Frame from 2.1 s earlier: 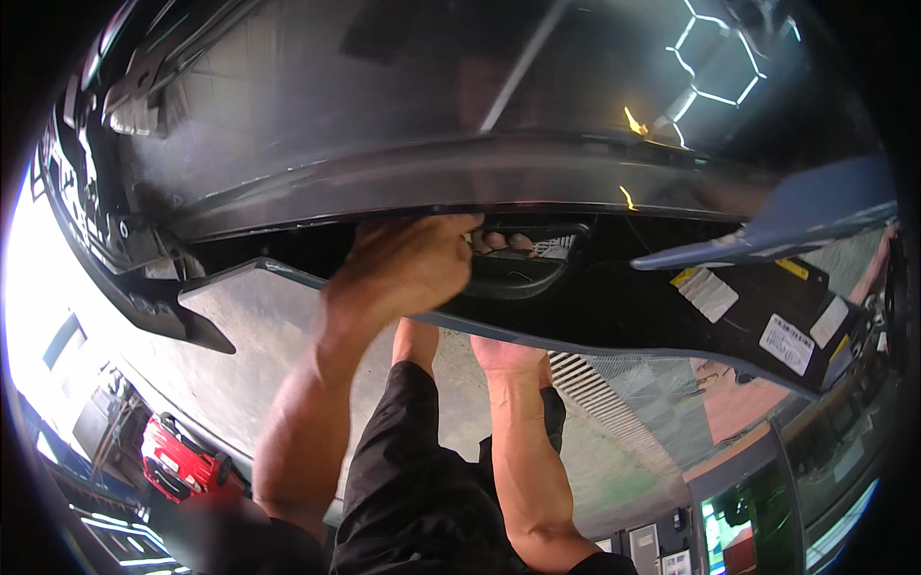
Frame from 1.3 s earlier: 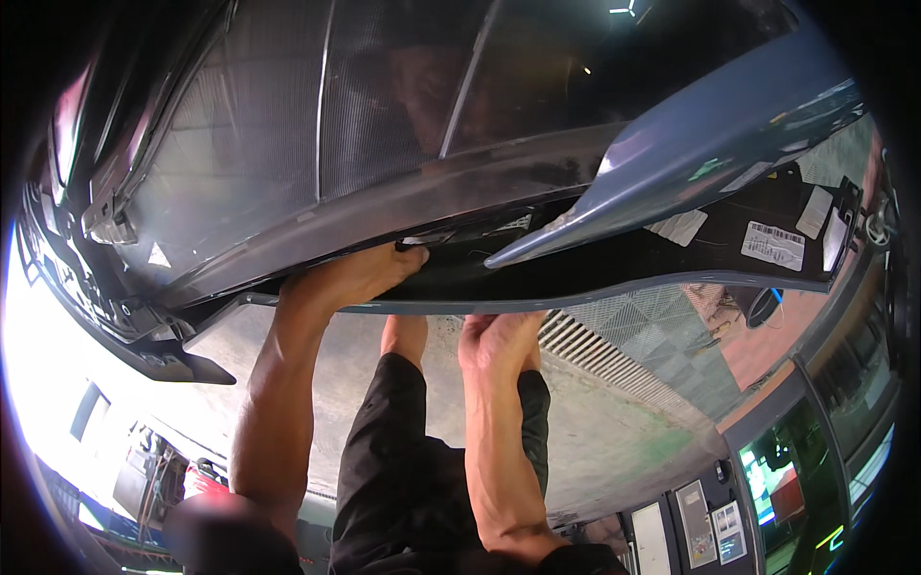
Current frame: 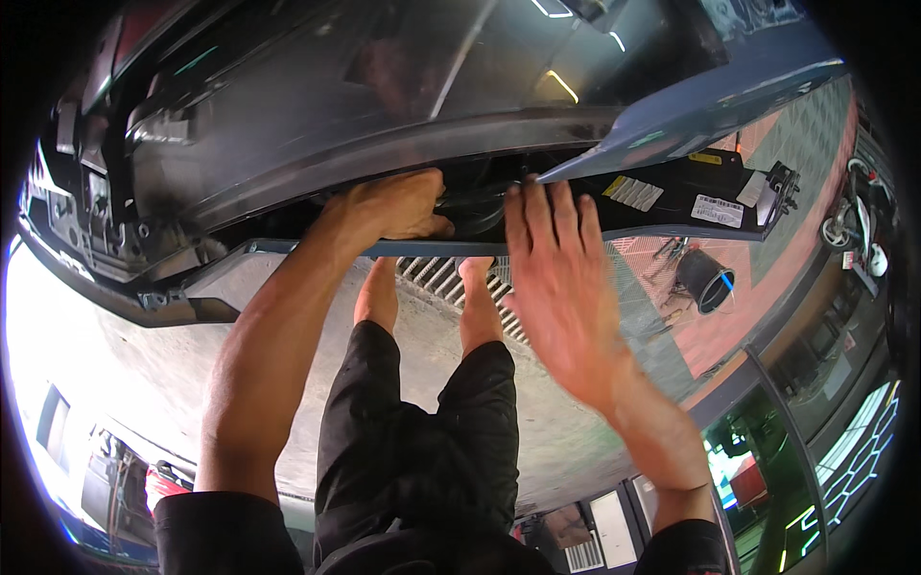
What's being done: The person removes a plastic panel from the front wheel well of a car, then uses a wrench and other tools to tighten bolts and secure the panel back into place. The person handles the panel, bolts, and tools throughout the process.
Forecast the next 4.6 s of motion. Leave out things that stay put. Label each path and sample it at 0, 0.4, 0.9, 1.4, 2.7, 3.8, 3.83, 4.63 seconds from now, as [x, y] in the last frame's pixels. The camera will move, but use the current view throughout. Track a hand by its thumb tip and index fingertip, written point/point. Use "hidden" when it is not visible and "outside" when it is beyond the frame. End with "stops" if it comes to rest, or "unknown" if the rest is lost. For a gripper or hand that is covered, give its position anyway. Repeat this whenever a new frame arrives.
blue-gray plastic bumper panel: [554, 216] [502, 227] [504, 234] [521, 218] [519, 219] [575, 156] [584, 156] [631, 194]
left hand: [443, 234]/[429, 190] [436, 235]/[445, 187] [458, 219]/[458, 183] [500, 170]/[481, 149] [517, 140]/[490, 154] [553, 179]/[490, 176] [562, 193]/[502, 174] [700, 240]/[661, 212]
right hand: [518, 266]/[510, 194] [538, 250]/[524, 211] [522, 247]/[514, 224] [515, 215]/[488, 190] [485, 218]/[449, 188] [629, 257]/[598, 241] [640, 243]/[610, 226] [681, 99]/[675, 153]

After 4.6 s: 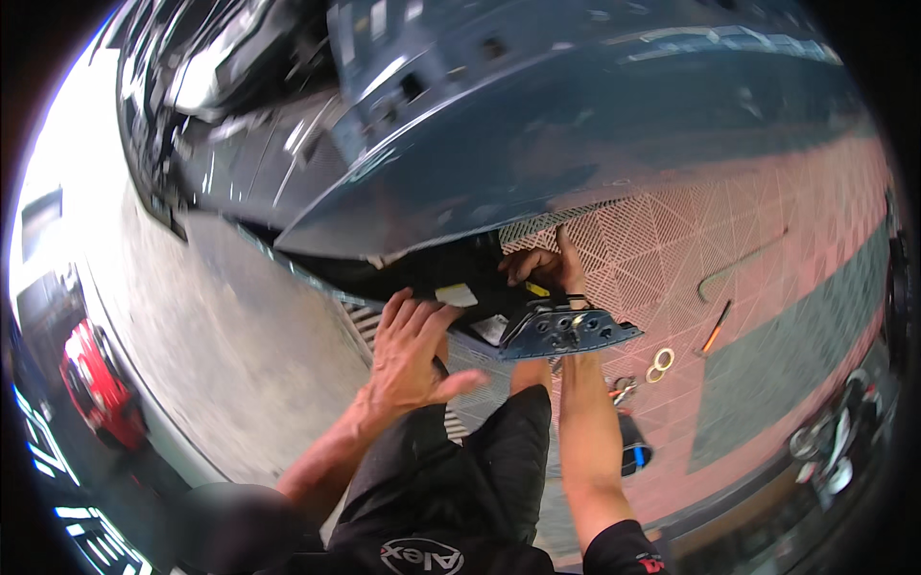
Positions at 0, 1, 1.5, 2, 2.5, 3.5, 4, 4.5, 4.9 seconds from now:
blue-gray plastic bumper panel: [432, 287] [405, 290] stops
left hand: [473, 350]/[446, 310] [474, 324]/[472, 334] [475, 326]/[472, 337] [478, 339]/[470, 343] [481, 334]/[472, 340] [475, 343]/[469, 341] [463, 339]/[477, 342] [470, 339]/[475, 340] [475, 337]/[471, 336]
right hand: [566, 230]/[522, 276] [442, 229]/[453, 216] [447, 230]/[455, 231] [444, 234]/[454, 230] [439, 235]/[459, 220] [443, 227]/[455, 201] [437, 232]/[446, 207] [449, 226]/[448, 218] [449, 208]/[449, 210]

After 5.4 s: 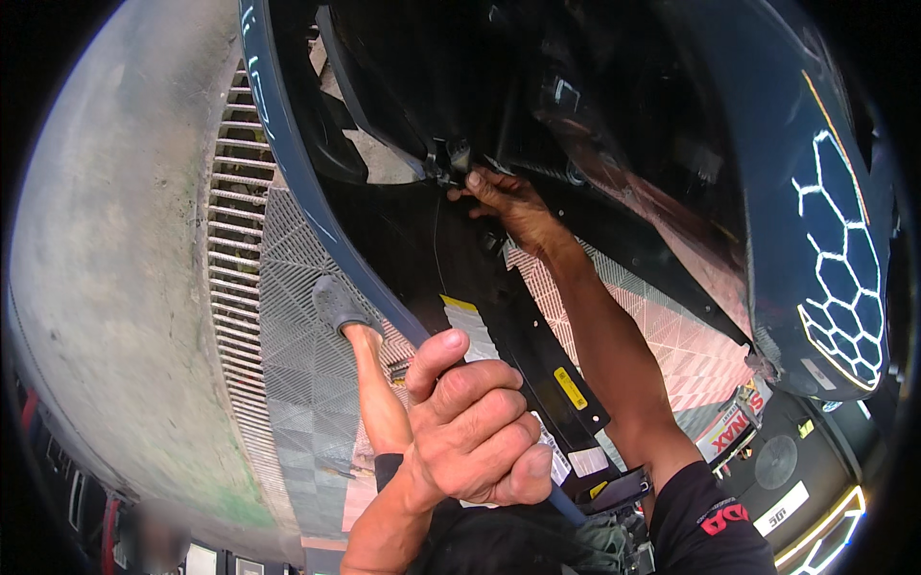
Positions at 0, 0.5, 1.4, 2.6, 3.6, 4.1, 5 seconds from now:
blue-gray plastic bumper panel: [403, 252] [394, 258] [403, 263] [398, 230] [357, 222] [357, 232] [349, 233]
left hand: [544, 439]/[520, 430] [553, 437]/[526, 427] [555, 440]/[525, 432] [335, 147]/[263, 88] [278, 189]/[241, 109] [295, 163]/[242, 85] [283, 189]/[244, 91]
right hand: [468, 175]/[453, 177] [479, 181]/[491, 169] [536, 147]/[511, 167] [444, 141]/[473, 124] [402, 156]/[466, 111] [388, 160]/[468, 110] [393, 156]/[463, 113]

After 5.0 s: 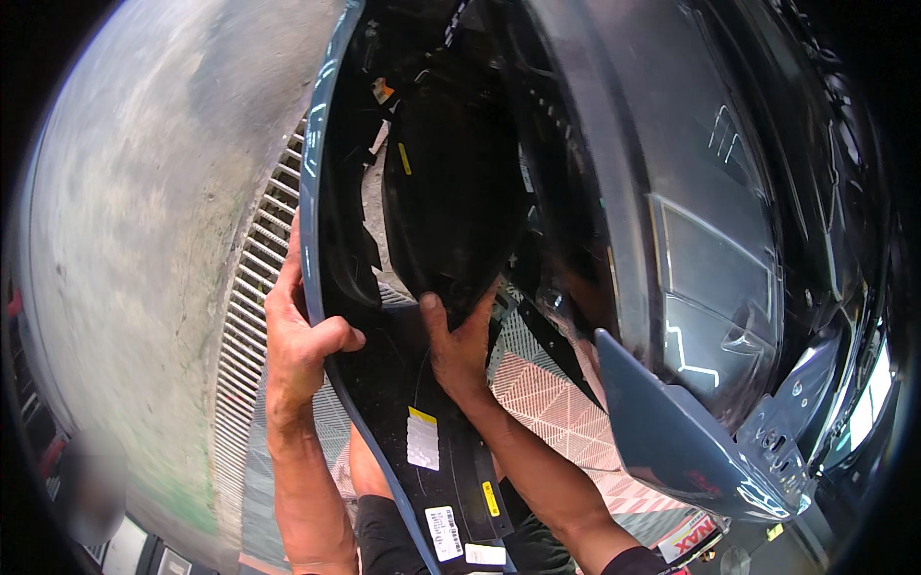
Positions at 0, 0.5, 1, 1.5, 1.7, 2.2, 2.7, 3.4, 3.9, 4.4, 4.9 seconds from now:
blue-gray plastic bumper panel: [381, 359] [397, 358] [389, 361] [387, 359] [388, 357] [421, 360] [396, 371] [429, 360] [434, 356] [433, 362] [418, 349]
left hand: [347, 337]/[317, 215] [363, 338]/[327, 215] [354, 343]/[329, 220] [354, 342]/[338, 227] [357, 339]/[340, 228] [386, 330]/[326, 199] [356, 335]/[328, 204] [393, 311]/[364, 216] [409, 306]/[361, 206] [413, 317]/[370, 223] [377, 308]/[336, 237]
right hand: [424, 298]/[487, 261] [432, 300]/[480, 265] [429, 300]/[475, 266] [423, 301]/[471, 271] [424, 303]/[463, 274] [453, 303]/[477, 283] [456, 366]/[490, 345] [480, 342]/[485, 328] [479, 337]/[472, 329] [477, 340]/[476, 326] [464, 332]/[466, 311]

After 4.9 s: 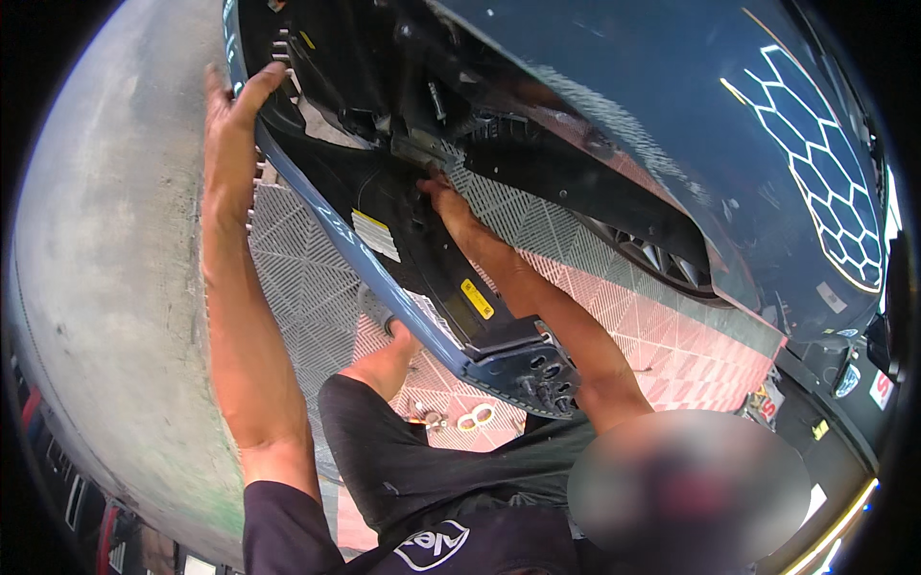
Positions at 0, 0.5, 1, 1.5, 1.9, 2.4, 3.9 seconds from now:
blue-gray plastic bumper panel: [353, 187] [372, 206] [333, 208] [379, 206] [312, 222] [412, 319] [466, 290]
left hand: [262, 80]/[238, 63] [382, 404]/[384, 328] [106, 325]/[216, 233] [508, 323]/[418, 306] [377, 230]/[345, 223] [415, 239]/[408, 239] [477, 216]/[427, 214]
right hand: [415, 181]/[418, 170] [397, 179]/[392, 169] [421, 123]/[413, 122] [431, 128]/[427, 119] [412, 140]/[398, 130] [543, 132]/[557, 93] [612, 154]/[600, 123]

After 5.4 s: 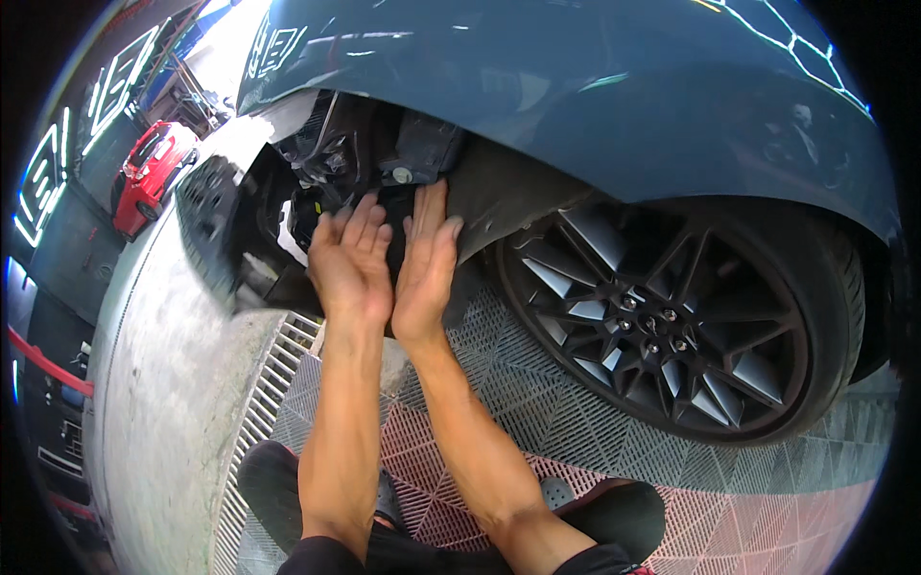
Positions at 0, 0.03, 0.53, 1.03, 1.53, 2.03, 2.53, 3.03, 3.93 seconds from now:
left hand: [320, 213]/[350, 203] [311, 219]/[342, 208] [371, 174]/[403, 178] [373, 162]/[395, 151] [381, 156]/[402, 150] [383, 156]/[401, 148] [340, 175]/[400, 150] [311, 163]/[387, 142] [406, 191]/[439, 191]
right hand: [465, 219]/[436, 174] [467, 223]/[437, 177] [481, 215]/[430, 176] [480, 198]/[425, 163] [481, 202]/[440, 158] [463, 189]/[457, 158] [446, 190]/[452, 163] [463, 182]/[430, 161] [439, 171]/[450, 173]

